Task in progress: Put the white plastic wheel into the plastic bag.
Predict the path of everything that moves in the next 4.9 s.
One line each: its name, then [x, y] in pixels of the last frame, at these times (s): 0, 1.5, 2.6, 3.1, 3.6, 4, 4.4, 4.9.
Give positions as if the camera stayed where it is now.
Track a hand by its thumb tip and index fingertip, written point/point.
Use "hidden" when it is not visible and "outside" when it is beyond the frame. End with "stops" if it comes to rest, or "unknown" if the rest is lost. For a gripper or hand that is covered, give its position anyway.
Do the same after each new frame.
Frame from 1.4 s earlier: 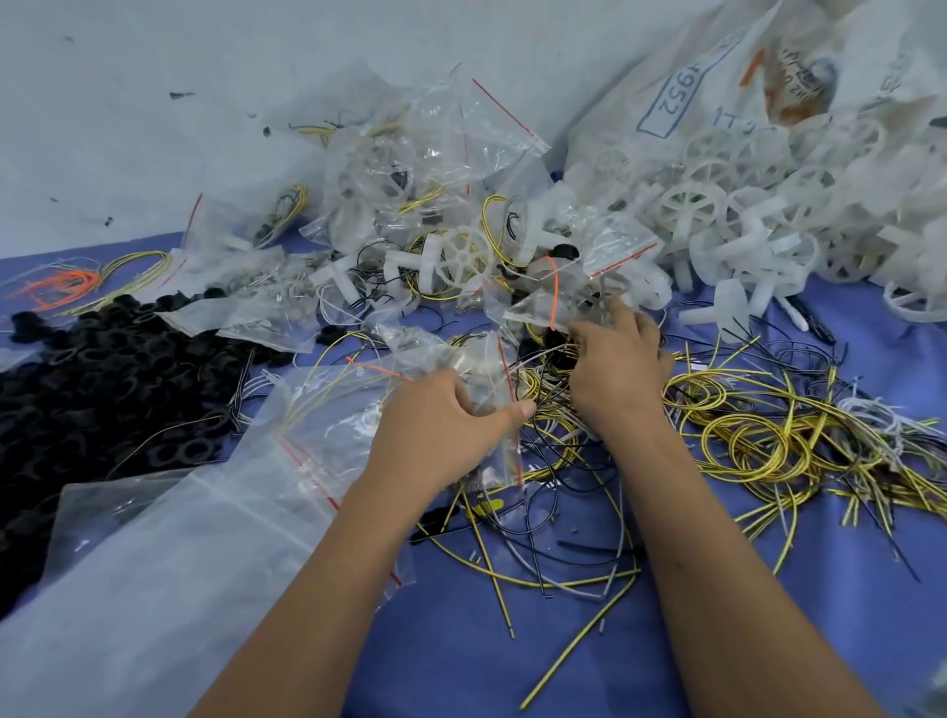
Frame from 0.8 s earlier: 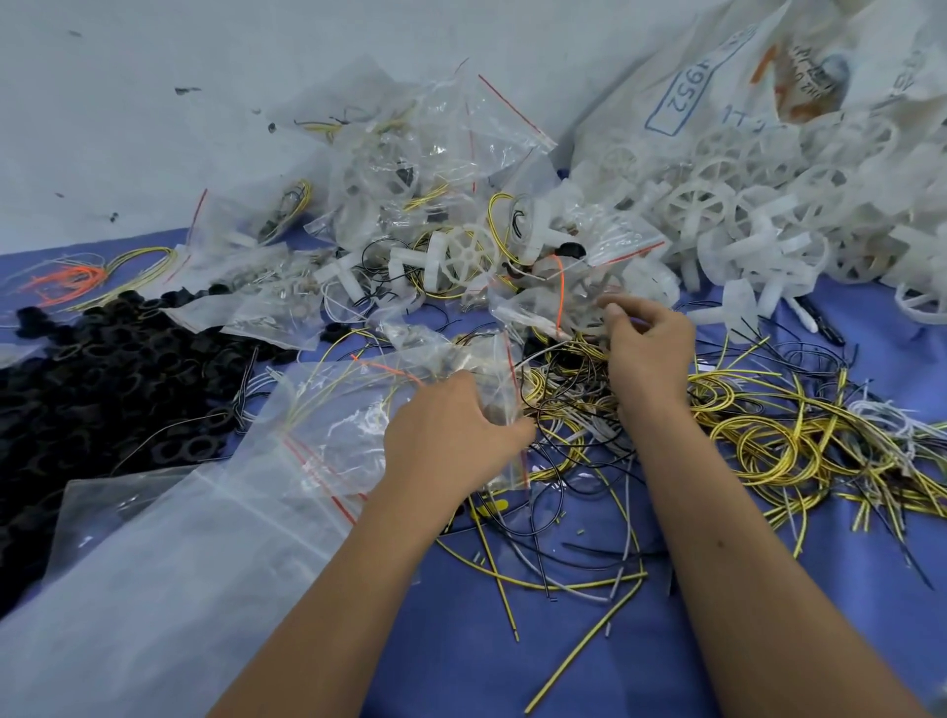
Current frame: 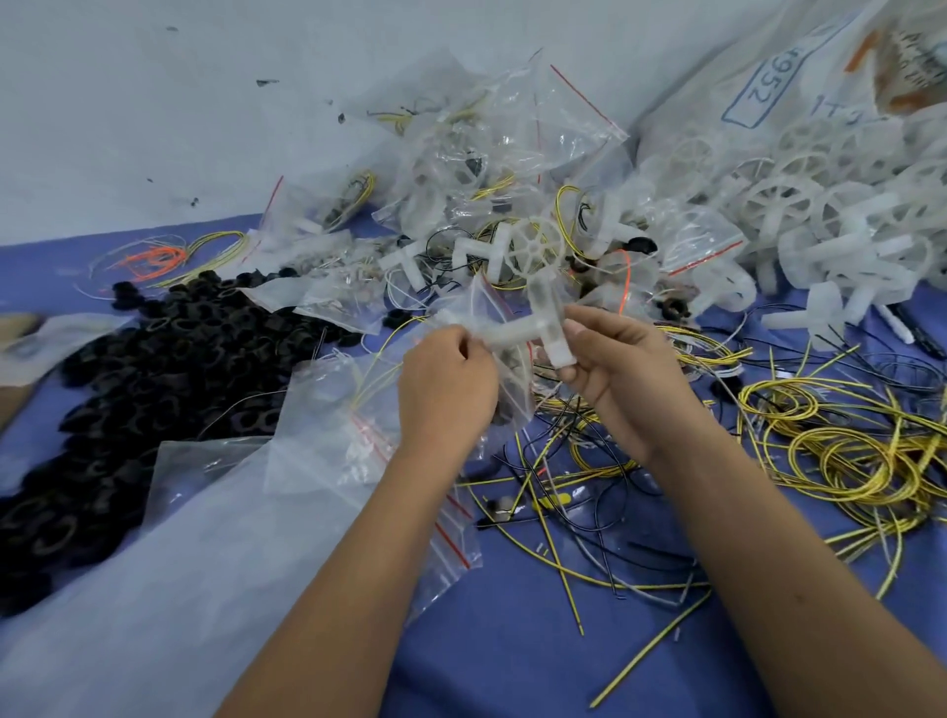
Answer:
clear zip bag with red seal: [407, 378] [401, 363] [480, 386] [452, 379] [421, 378] [423, 377] [483, 393] [489, 393]
white plastic wheel: [539, 324] [423, 360] [469, 392] [439, 383] [407, 380] [410, 381] [467, 400] [466, 399]
white plastic wheel: [820, 317] [820, 317] [799, 308] [785, 303] [782, 297] [798, 297] [806, 297] [806, 287]
left hand: [464, 339]/[470, 371] [538, 323]/[541, 352] [581, 382]/[579, 409] [564, 400]/[551, 407] [537, 396]/[515, 395] [541, 394]/[526, 397] [590, 381]/[585, 389] [600, 396]/[594, 403]
right hand: [563, 332]/[547, 320] [504, 429]/[474, 400] [763, 328]/[778, 317] [714, 333]/[775, 288] [722, 335]/[732, 317] [712, 336]/[741, 277] [696, 338]/[753, 275] [694, 332]/[776, 260]

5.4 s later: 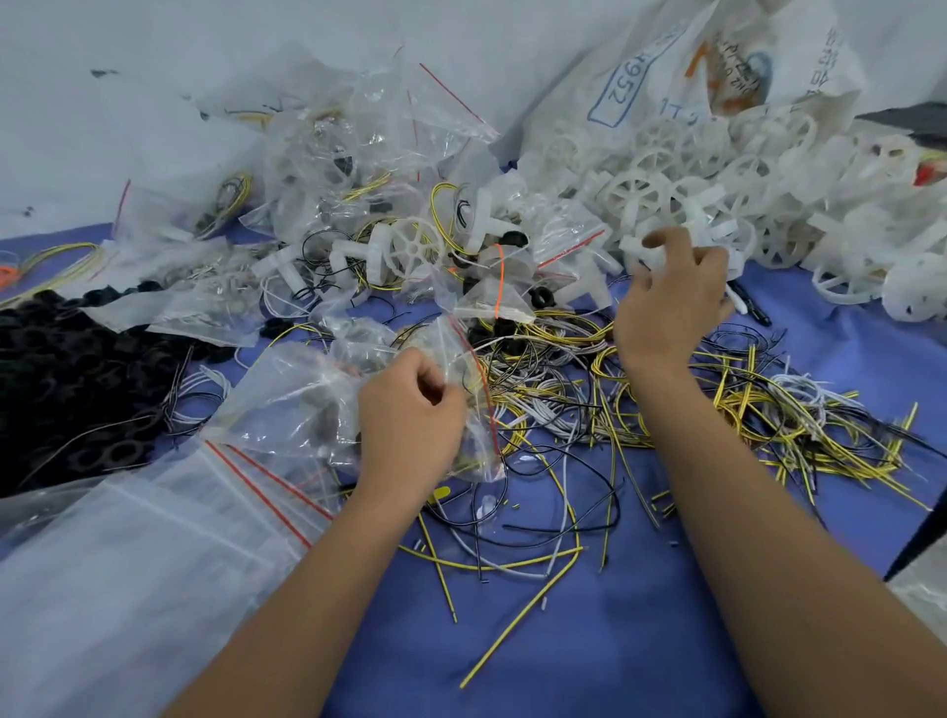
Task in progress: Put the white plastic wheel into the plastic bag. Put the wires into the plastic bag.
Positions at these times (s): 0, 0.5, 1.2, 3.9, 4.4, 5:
clear zip bag with red seal: [348, 407] [265, 404] [264, 391] [283, 454] [287, 444] [288, 440]
white plastic wheel: [323, 417] [239, 407] [238, 417] [185, 488] [190, 476] [207, 481]
white plastic wheel: [647, 253] [390, 341] hidden [212, 462] [225, 446] [225, 429]
left hand: [445, 388]/[441, 395] [356, 347]/[356, 352] [398, 307]/[394, 315] [389, 322]/[383, 333] [398, 356]/[390, 367] [398, 357]/[393, 369]
right hand: [652, 276]/[652, 243] [432, 322]/[440, 307] [401, 391]/[387, 389] [390, 381]/[378, 384] [435, 289]/[428, 295] [468, 205]/[480, 187]

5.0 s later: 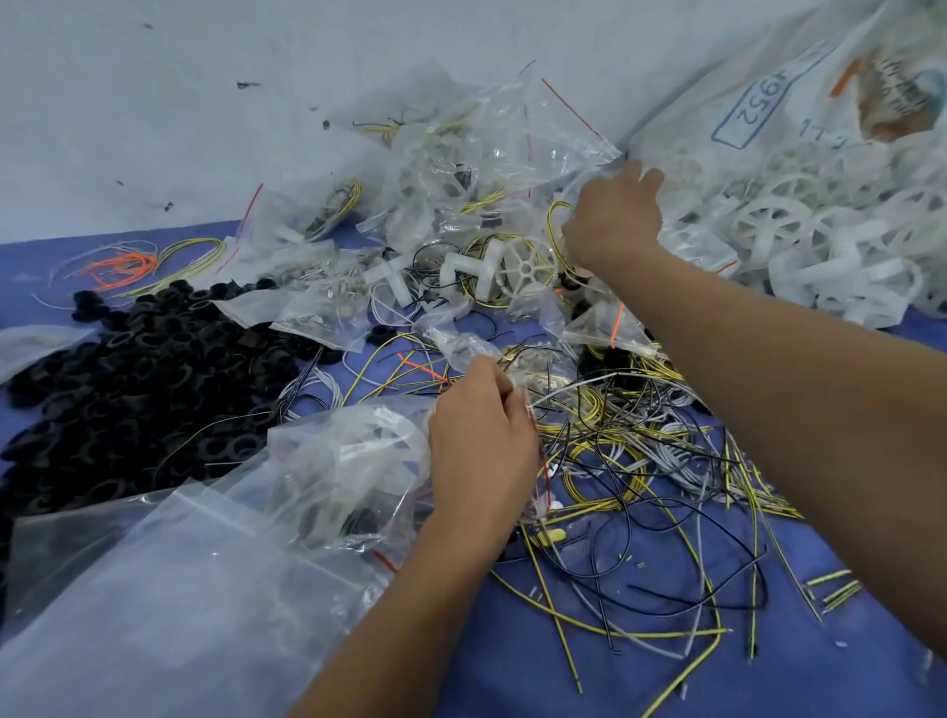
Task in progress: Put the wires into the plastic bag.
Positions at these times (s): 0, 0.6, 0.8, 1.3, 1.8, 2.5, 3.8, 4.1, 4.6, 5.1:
clear zip bag with red seal: [400, 456] [398, 463] [394, 462] [396, 469] [390, 455] [410, 458] [380, 459] [386, 458] [410, 452] [409, 455]
white plastic wheel: [323, 489] [305, 489] [308, 484] [304, 489] [308, 494] [339, 481] [299, 492] [305, 489] [319, 483] [311, 485]
white plastic wheel: [376, 452] [367, 456] [365, 453] [364, 458] [362, 462] [392, 460] [353, 457] [358, 457] [375, 455] [367, 467]
coil of yellow wire: [564, 234] [595, 213] [611, 333] [571, 404] [574, 394] [625, 408] [579, 353] [541, 399] [561, 373] [451, 439]
coil of white wire: hidden [647, 209] [651, 319] [604, 398] [559, 417] hidden hidden hidden hidden hidden
left hand: [515, 382]/[509, 394] [518, 390]/[504, 397] [504, 376]/[501, 385] [525, 407]/[514, 392] [505, 349]/[495, 350] [538, 359]/[531, 364] [485, 344]/[481, 352] [498, 343]/[492, 346] [545, 353]/[538, 357] [537, 342]/[535, 339]
right hand: [587, 226]/[600, 207] [668, 178]/[669, 179] [648, 267]/[655, 276] [600, 349]/[603, 364] [552, 382]/[553, 387] [531, 429]/[505, 427] [633, 324]/[632, 328] [569, 355]/[571, 359] [585, 344]/[594, 350] [523, 412]/[509, 407]

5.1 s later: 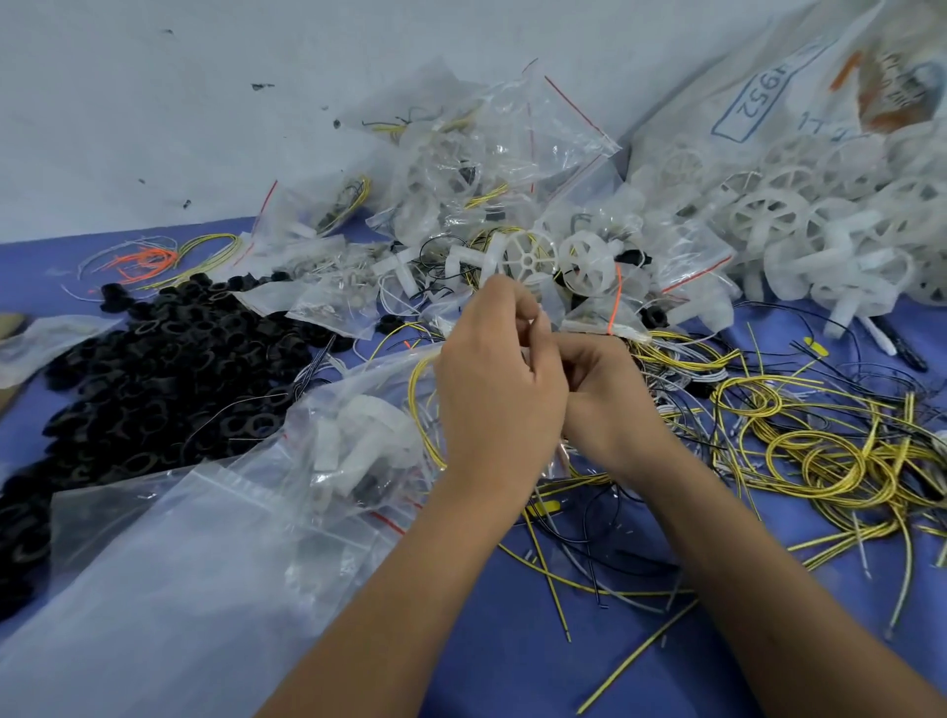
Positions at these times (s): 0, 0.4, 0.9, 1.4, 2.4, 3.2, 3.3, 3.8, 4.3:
clear zip bag with red seal: [414, 426] [421, 427] [423, 415] [443, 419] [421, 416] [381, 409] stops
white plastic wheel: [326, 452] [333, 442] [342, 422] [348, 415] [344, 416] [302, 412] stops
white plastic wheel: [376, 437] [384, 436] [390, 421] [399, 421] [390, 417] [349, 413] stops
coil of yellow wire: [451, 410] [452, 427] [438, 444] [461, 453] [431, 445] hidden hidden hidden hidden
white plastic wheel: [518, 261] [518, 261] [518, 261] [518, 261] [518, 261] [486, 280] [492, 312] [500, 314] [500, 314]
bundle of black wire: hidden hidden hidden hidden hidden hidden hidden [440, 268] [456, 290]
left hand: [532, 324]/[530, 320] [551, 328]/[544, 328] [526, 331]/[520, 335] [578, 355]/[576, 353] [509, 352]/[504, 356] [462, 336]/[454, 346] [462, 337]/[454, 345] [463, 337]/[456, 344] [455, 338]/[446, 344]
right hand: [521, 391]/[507, 386] [530, 397]/[530, 407] [537, 375]/[518, 385] [536, 396]/[533, 397] [519, 415]/[496, 411] [475, 243]/[510, 276] [486, 255]/[511, 292] [465, 240]/[455, 253] [468, 285]/[463, 286]

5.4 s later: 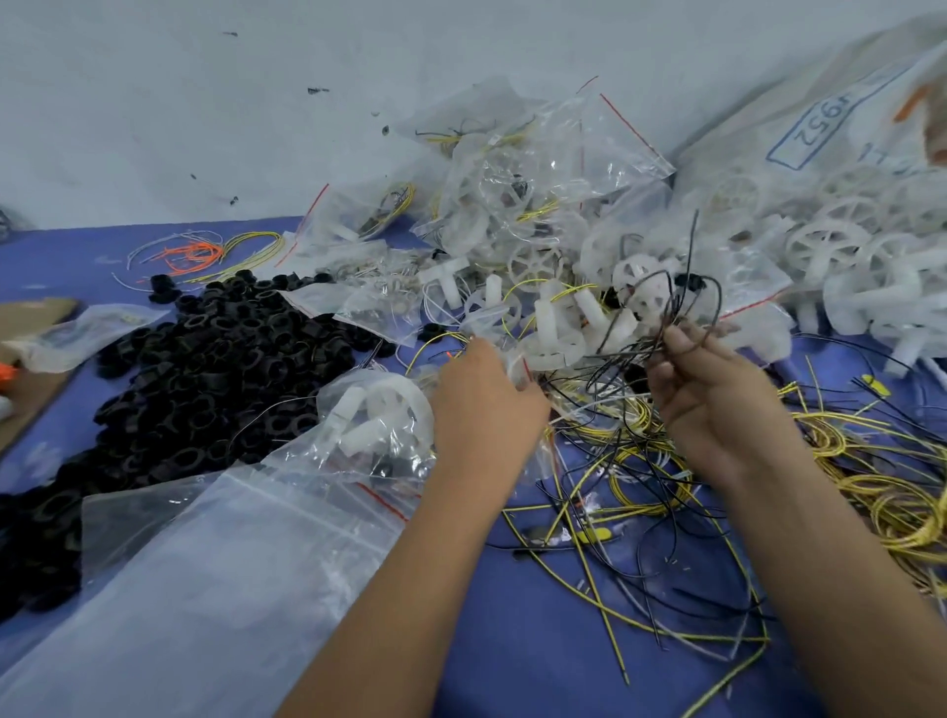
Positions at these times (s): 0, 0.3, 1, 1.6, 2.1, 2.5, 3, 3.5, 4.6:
clear zip bag with red seal: [422, 417] [424, 419] [437, 405] [422, 397] [437, 420] stops
white plastic wheel: [343, 413] [344, 414] [367, 418] [360, 420] [368, 417] stops
white plastic wheel: [391, 419] [390, 424] [410, 433] [395, 435] [403, 434] stops
bundle of black wire: [654, 338] [655, 345] [668, 370] [670, 381] [699, 363] [710, 359] [693, 360] [664, 366] [755, 346]
left hand: [520, 375]/[500, 373] [514, 355]/[510, 365] [534, 333]/[530, 351] [490, 320]/[492, 335] [576, 388]/[585, 345] [637, 389]/[635, 375] [578, 347]/[583, 382] [537, 345]/[555, 360] [633, 399]/[646, 346]
right hand: [664, 337]/[669, 326] [661, 348]/[664, 332] [642, 347]/[647, 327] [666, 356]/[671, 341] [683, 340]/[684, 331] [685, 333]/[671, 316] [698, 336]/[702, 333] [670, 343]/[666, 343] [722, 338]/[729, 321]

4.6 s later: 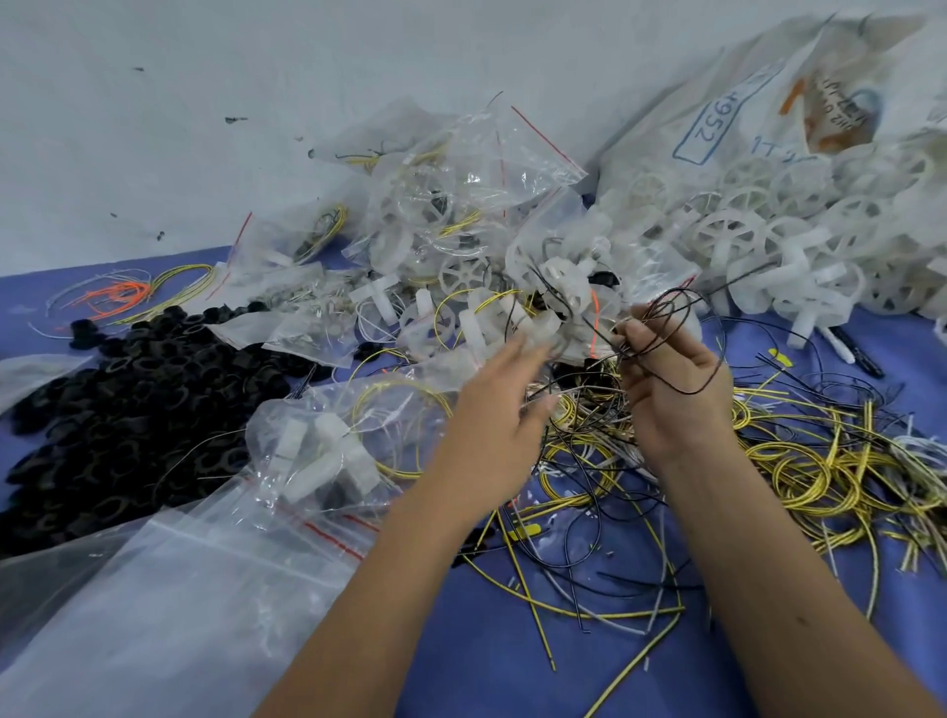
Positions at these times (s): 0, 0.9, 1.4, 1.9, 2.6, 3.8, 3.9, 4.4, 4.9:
clear zip bag with red seal: [373, 437] [365, 424] [406, 441] [422, 441] [427, 432] [447, 445] [433, 432] [374, 429] [357, 435]
white plastic wheel: [287, 447] [287, 447] [335, 427] [356, 427] [353, 430] hidden hidden [269, 435] [281, 435]
white plastic wheel: [334, 459] [331, 459] [371, 452] [396, 447] [405, 445] hidden hidden hidden [327, 436]
coil of yellow wire: [400, 429] [409, 440] [415, 446] [436, 458] [443, 420] [465, 452] [463, 432] hidden hidden
bundle of black wire: [656, 335] [563, 368] [533, 404] hidden hidden hidden hidden hidden hidden
left hand: [550, 397]/[559, 345] [430, 363]/[427, 359] [519, 382]/[517, 386] [524, 373]/[524, 370] [552, 367]/[551, 364] [410, 362]/[400, 379] [400, 358]/[385, 374] [392, 330]/[389, 345] [438, 399]/[416, 371]
right hand: [626, 330]/[631, 314] [579, 350]/[575, 346] [528, 397]/[523, 392] [516, 411]/[503, 430] [530, 396]/[528, 424] [478, 437]/[459, 411] [486, 413]/[486, 404] [450, 467]/[413, 424] [512, 395]/[504, 389]

